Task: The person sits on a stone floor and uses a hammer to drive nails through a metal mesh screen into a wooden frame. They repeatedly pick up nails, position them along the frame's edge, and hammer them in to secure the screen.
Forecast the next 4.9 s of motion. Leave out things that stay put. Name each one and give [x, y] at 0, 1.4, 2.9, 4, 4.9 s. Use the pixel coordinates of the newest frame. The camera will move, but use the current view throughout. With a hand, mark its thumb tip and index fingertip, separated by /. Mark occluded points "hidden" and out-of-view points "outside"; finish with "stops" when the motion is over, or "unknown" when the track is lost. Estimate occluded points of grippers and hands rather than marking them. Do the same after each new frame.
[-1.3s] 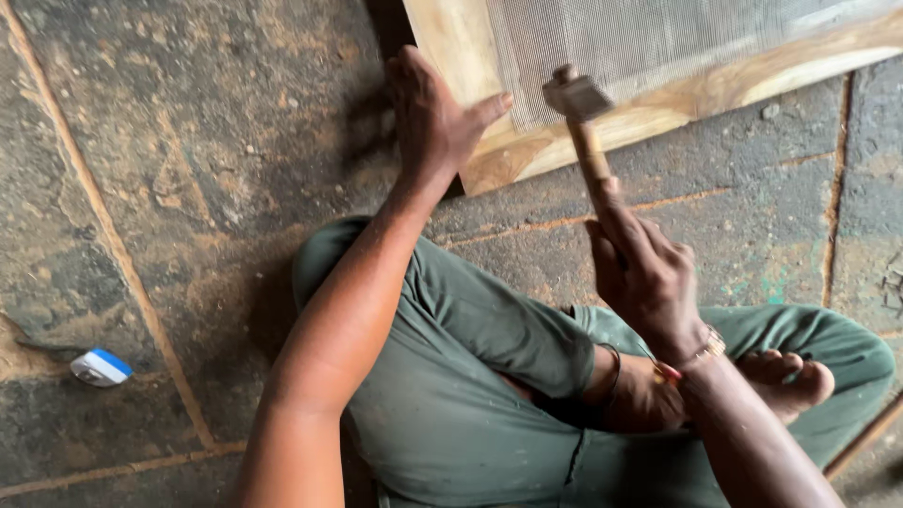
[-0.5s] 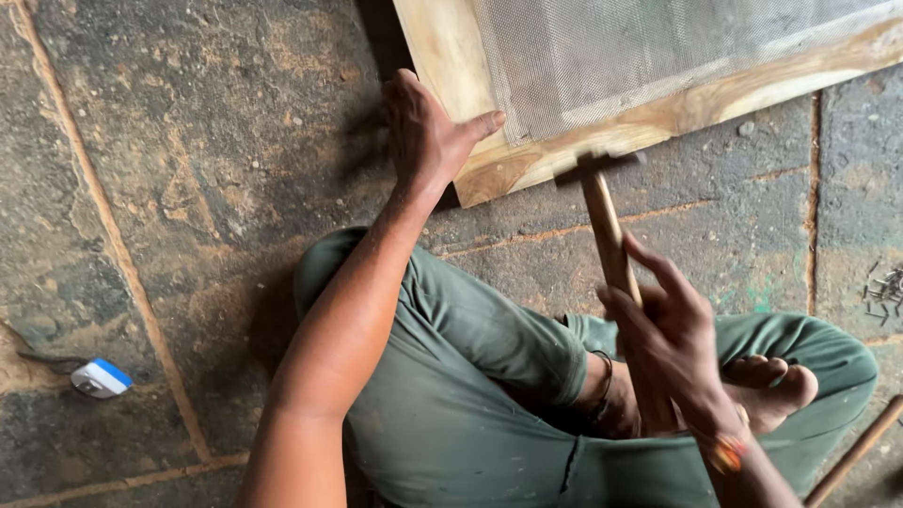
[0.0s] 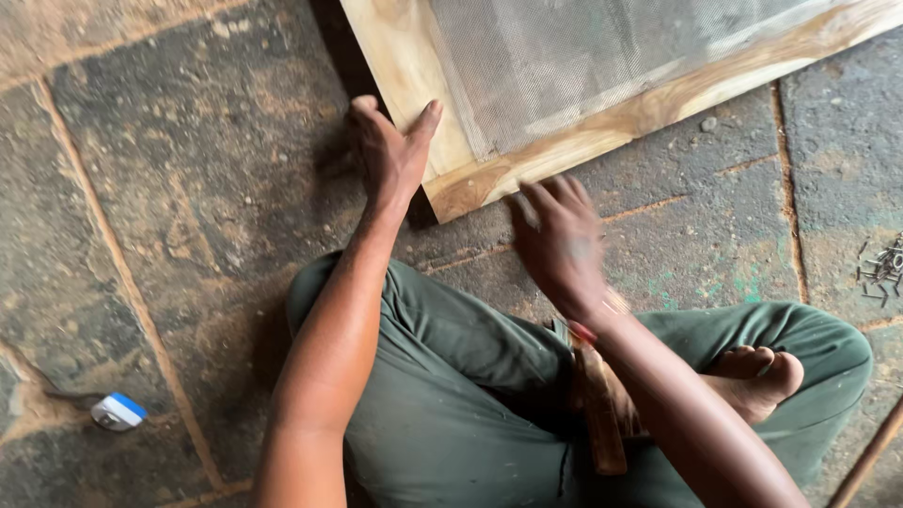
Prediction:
wooden frame with mesh screen: [593, 63] [593, 63] [593, 63] outside outside
left hand: [436, 107]/[374, 100] [408, 97]/[356, 97] outside outside [430, 204]/[383, 186]
right hand: [512, 208]/[528, 189] outside [597, 344]/[619, 303] [563, 155]/[646, 132] [677, 117]/[715, 65]

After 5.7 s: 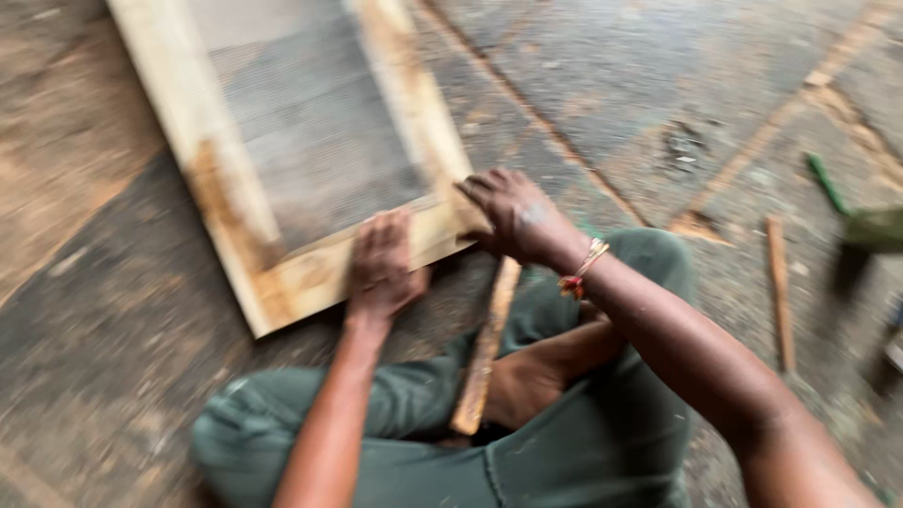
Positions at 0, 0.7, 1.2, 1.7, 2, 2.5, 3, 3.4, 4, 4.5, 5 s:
wooden-handled hammer: [491, 327] [491, 327] [491, 327] [491, 327] [491, 327] [496, 315] [496, 316] [496, 315] [496, 314] [501, 315] [523, 257]
small metal nail: hidden hidden hidden [436, 240] [416, 215] [391, 186] stops
left hand: [420, 255]/[405, 211] [416, 270]/[396, 215] [453, 260]/[428, 217] [466, 276]/[470, 253] [420, 219]/[422, 215] [408, 199]/[407, 207] [417, 199]/[408, 211] [417, 202]/[410, 206] [412, 206]/[408, 209] stops
right hand: [476, 234]/[471, 186] [661, 160]/[669, 158] [631, 176]/[629, 172] [475, 267]/[478, 263] [481, 282]/[491, 263] [480, 307]/[495, 260] [481, 307]/[495, 259] [482, 306]/[497, 260] [482, 307]/[498, 259] [487, 302]/[511, 260] [503, 277]/[536, 219]

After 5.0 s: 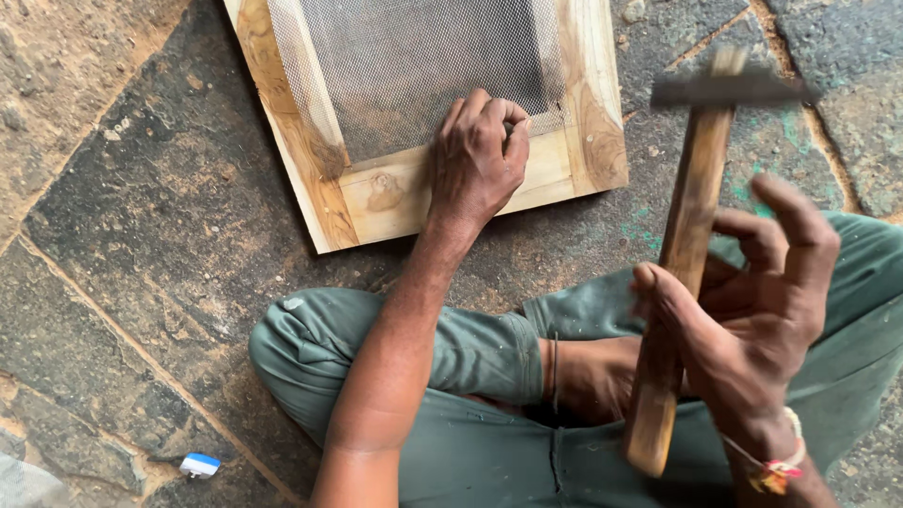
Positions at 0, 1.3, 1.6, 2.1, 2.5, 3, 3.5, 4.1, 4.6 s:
wooden-handled hammer: [687, 247] [605, 161] [600, 141] [624, 102] [587, 125] [611, 103] [609, 85] [620, 103] [626, 109]
small metal nail: [528, 121] [498, 108] [498, 108] [498, 108] [498, 108] [498, 108] [498, 108] hidden hidden
left hand: [517, 126]/[513, 127] [546, 194]/[512, 125] [554, 201]/[510, 112] [567, 170]/[521, 82] stops
right hand: [646, 267]/[730, 195] [610, 226]/[623, 164] [607, 215]/[625, 145] [617, 185]/[631, 131] [616, 191]/[617, 139] [630, 182]/[635, 111] [636, 168]/[629, 98] [649, 171]/[645, 110] [657, 178]/[655, 121]

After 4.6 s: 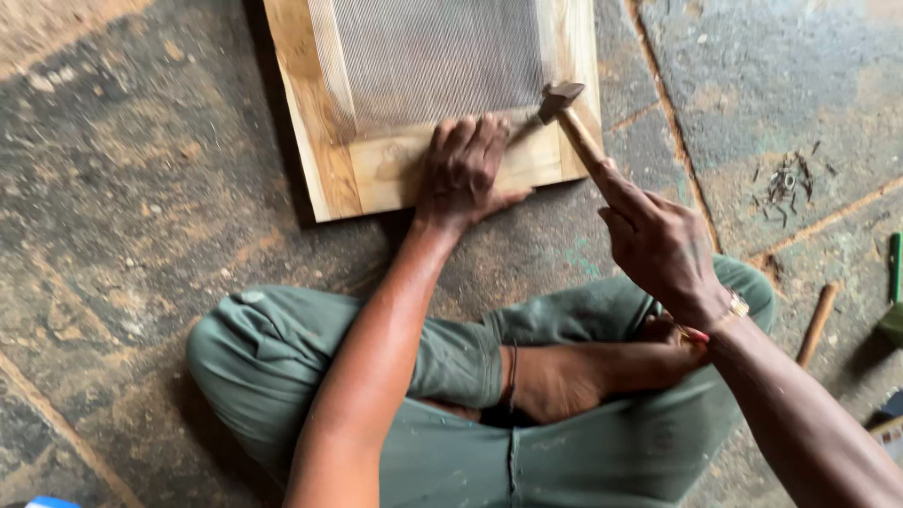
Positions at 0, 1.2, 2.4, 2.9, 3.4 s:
wooden-handled hammer: [588, 151] [671, 206] stops
small metal nail: hidden hidden [576, 193] [467, 107] [468, 112]
left hand: [525, 200]/[501, 120] [515, 196]/[491, 130] [561, 190]/[564, 190] [463, 107]/[455, 113] [463, 111]/[455, 116]
right hand: [604, 209]/[609, 164] [795, 179]/[789, 180] [576, 203]/[597, 188] [593, 187]/[616, 174] [585, 187]/[609, 175]

